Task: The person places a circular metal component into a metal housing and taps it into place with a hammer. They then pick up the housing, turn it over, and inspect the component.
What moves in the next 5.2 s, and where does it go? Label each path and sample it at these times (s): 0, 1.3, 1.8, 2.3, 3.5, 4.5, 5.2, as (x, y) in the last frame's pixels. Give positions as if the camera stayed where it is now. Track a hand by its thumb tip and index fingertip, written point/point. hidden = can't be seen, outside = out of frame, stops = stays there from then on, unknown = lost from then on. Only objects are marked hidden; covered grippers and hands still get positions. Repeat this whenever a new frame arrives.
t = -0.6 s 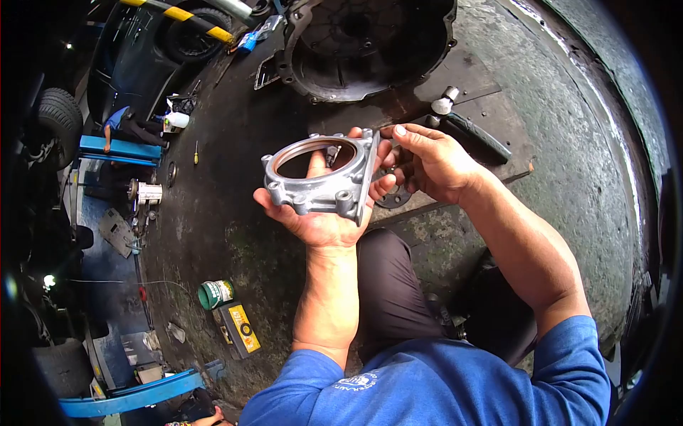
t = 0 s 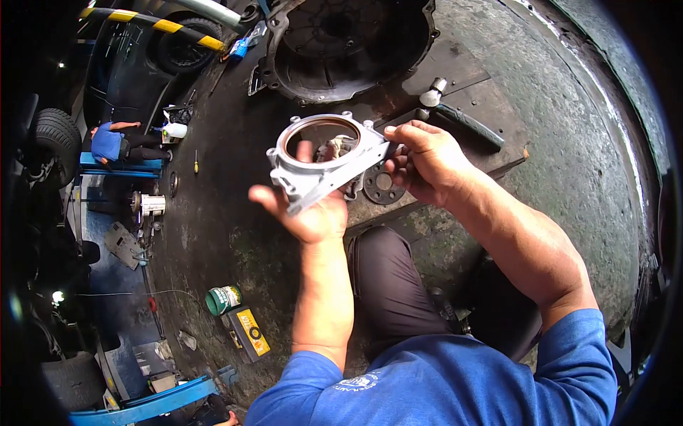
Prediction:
silver metal housing with brown ring seal: (326, 158) (308, 161) (306, 163) (303, 160) (324, 173) (343, 162) (319, 159)
left hand: (248, 203)/(282, 146) (246, 186)/(300, 128) (268, 163)/(328, 129) (263, 157)/(282, 131) (251, 215)/(345, 118) (338, 185)/(411, 163) (364, 176)/(282, 132)
right hand: (388, 131)/(391, 135) (390, 115)/(392, 132) (367, 157)/(359, 137) (361, 177)/(368, 162) (403, 96)/(388, 96) (399, 114)/(395, 120) (389, 125)/(387, 135)

